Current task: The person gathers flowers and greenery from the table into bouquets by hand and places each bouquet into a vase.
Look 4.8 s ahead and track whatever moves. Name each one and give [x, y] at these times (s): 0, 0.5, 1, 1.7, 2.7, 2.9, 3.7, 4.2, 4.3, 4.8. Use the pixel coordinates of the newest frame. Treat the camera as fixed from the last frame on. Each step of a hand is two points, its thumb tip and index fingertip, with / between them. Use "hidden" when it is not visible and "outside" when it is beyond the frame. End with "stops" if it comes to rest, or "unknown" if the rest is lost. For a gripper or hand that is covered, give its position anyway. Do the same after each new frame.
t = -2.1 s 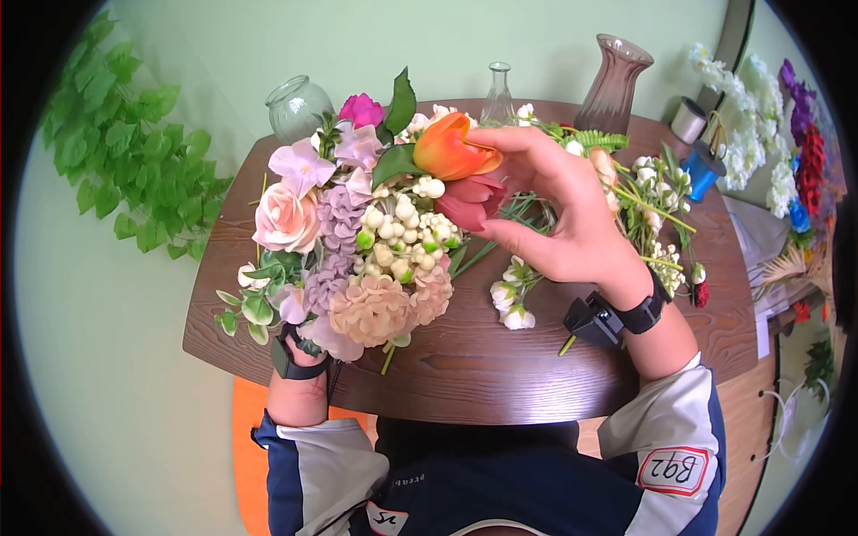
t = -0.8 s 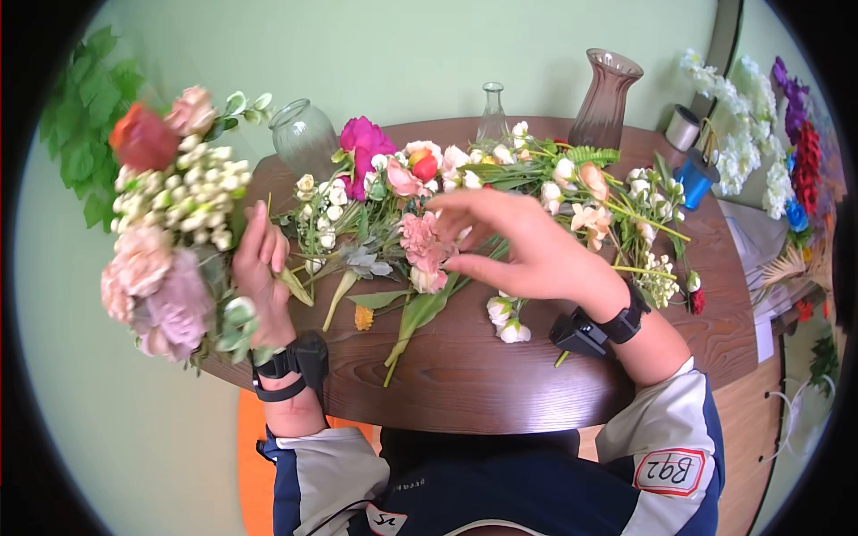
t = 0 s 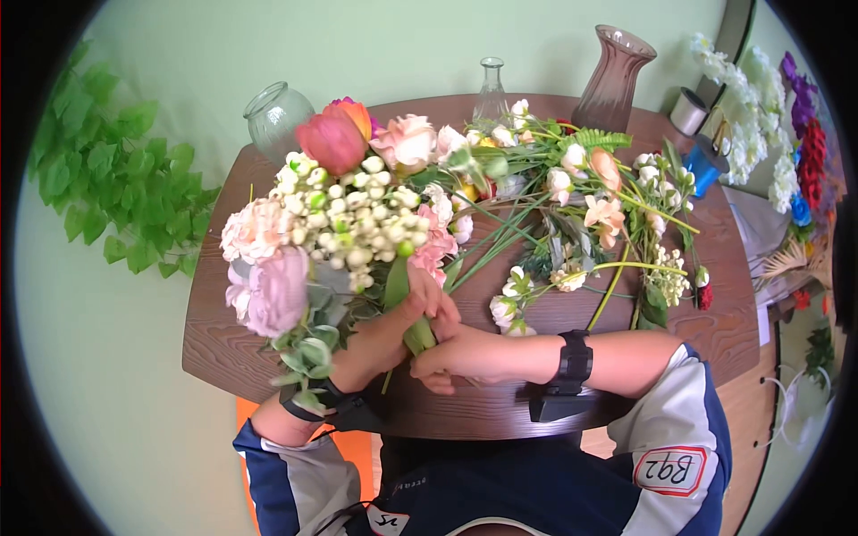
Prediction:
mixed bouquet with tulips and white berries: [342, 234] [340, 255] [299, 235] [322, 222] [299, 210] [306, 212] [341, 229] stops
left hand: [416, 299]/[422, 305] [408, 311]/[393, 327] [372, 270]/[358, 292] [385, 277]/[368, 294] [354, 262]/[345, 282] [359, 265]/[350, 286] [397, 287]/[388, 300] [394, 287]/[387, 299] unknown
right hand: [412, 370]/[408, 364] [420, 392]/[415, 400] [398, 388]/[379, 369] [403, 397]/[387, 379] [410, 397]/[400, 386] [410, 396]/[404, 387] [410, 392]/[410, 390] stops

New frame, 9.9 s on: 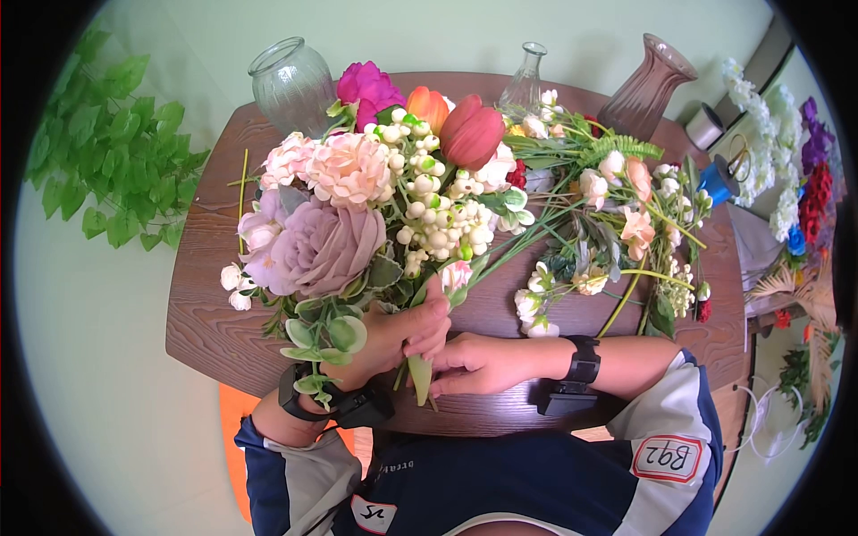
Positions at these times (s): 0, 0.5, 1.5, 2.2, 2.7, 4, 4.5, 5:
mixed bouquet with tulips and white berries: [391, 218] hidden hidden [176, 229] [220, 230] [304, 261] stops
right hand: [435, 394]/[422, 391] [434, 392]/[430, 390] [434, 392]/[427, 392] [433, 394]/[415, 387] [440, 362]/[435, 358] [433, 366]/[421, 357] stops

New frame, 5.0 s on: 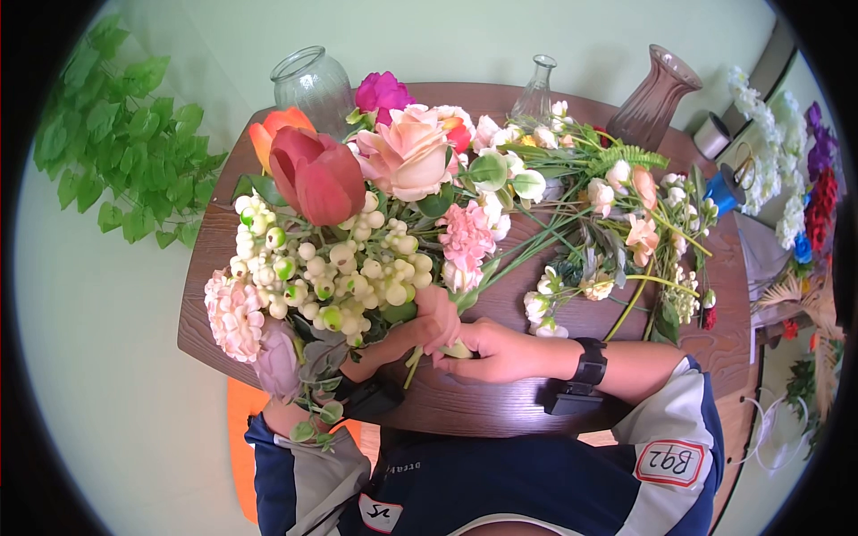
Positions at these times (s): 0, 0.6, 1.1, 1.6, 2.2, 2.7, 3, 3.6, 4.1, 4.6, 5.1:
mixed bouquet with tulips and white berries: [326, 257] [331, 249] [177, 236] [255, 228] [255, 214] [253, 210] [252, 207] [247, 234] [194, 248] [279, 239] [288, 224]
white ranunculus sprig: [517, 150] [517, 150] [517, 150] [517, 150] [517, 150] [517, 150] [517, 150] [517, 150] [517, 150] [532, 152] [586, 128]
right hand: [443, 366]/[434, 358] [442, 366]/[441, 358] [442, 365]/[432, 354] [442, 366]/[433, 361] [445, 368]/[434, 366] [476, 277]/[469, 231] [472, 287]/[464, 246] [535, 255]/[540, 212] [551, 205]/[580, 185] [579, 180]/[592, 155] [606, 154]/[604, 137]

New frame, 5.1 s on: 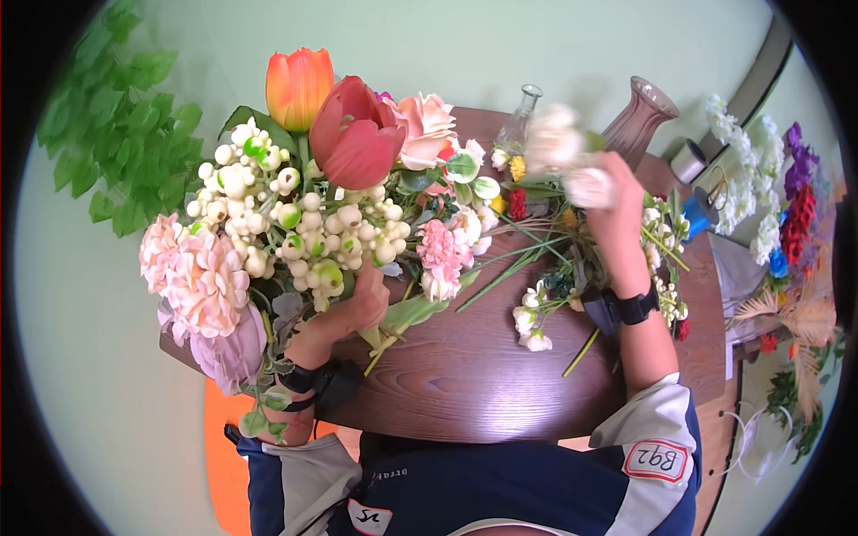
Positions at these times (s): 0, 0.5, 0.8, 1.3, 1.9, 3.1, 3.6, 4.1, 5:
mixed bouquet with tulips and white berries: [288, 228] [282, 225] [282, 224] [285, 226] [337, 298] [417, 369] [420, 381] [415, 373] [394, 341]
white ranunculus sprig: [570, 154] [553, 189] [512, 200] [505, 189] [654, 9] [719, 126] [742, 129] [628, 116] [593, 215]
left hand: [342, 268]/[346, 284] [369, 295]/[362, 296] [369, 295]/[356, 294] [374, 296]/[356, 300] [352, 322]/[354, 315] [367, 339]/[366, 330] [355, 342]/[354, 333] [343, 339]/[342, 329] [325, 323]/[322, 312]
right hand: [588, 177]/[586, 162] [612, 171]/[596, 133] [549, 202]/[554, 176] [550, 203]/[543, 180] [644, 155]/[605, 134] [600, 179]/[580, 165] [671, 176]/[670, 152] [569, 216]/[564, 195] [525, 289]/[517, 269]

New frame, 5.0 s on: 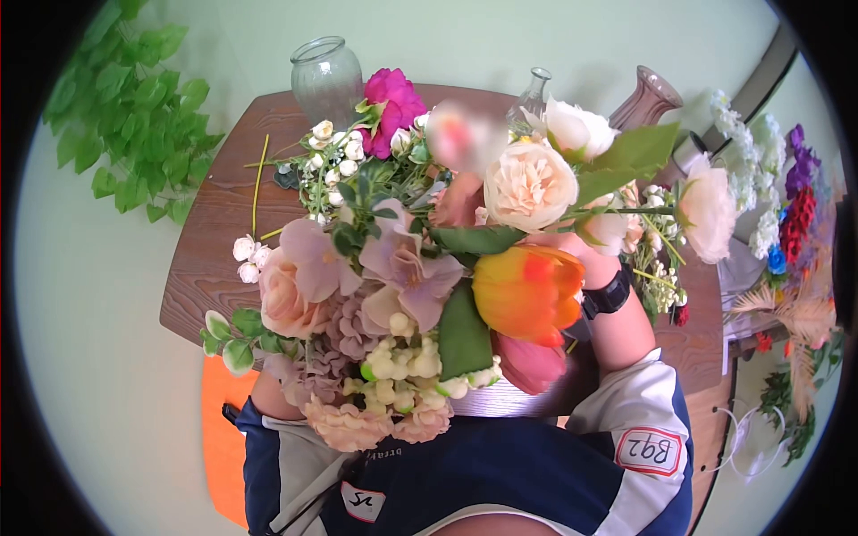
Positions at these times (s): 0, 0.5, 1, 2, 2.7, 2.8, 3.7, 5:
mixed bouquet with tulips and white berries: [395, 315] [402, 293] [333, 230] [230, 220] [256, 197] [256, 202] [350, 230] [361, 233]
white ranunculus sprig: [597, 188] [596, 226] [463, 90] [176, 48] [255, 35] [254, 38] [475, 75] [458, 78]
pale pink flower sprig with bud: [447, 148] [447, 148] [447, 148] [447, 148] [447, 148] [447, 148] hidden [696, 91]
left hand: [327, 295]/[325, 285] [322, 270]/[321, 258] [317, 255]/[317, 242] [299, 186]/[305, 208] [309, 218]/[321, 218] [305, 216]/[311, 207] [309, 204]/[310, 190] [370, 164]/[378, 168]
right hand: [530, 257]/[522, 238] [545, 206]/[554, 186] [545, 151]/[531, 146] [506, 166]/[511, 155] [525, 175]/[526, 156] [525, 178]/[526, 157] [489, 167]/[484, 155] [695, 122]/[722, 106]

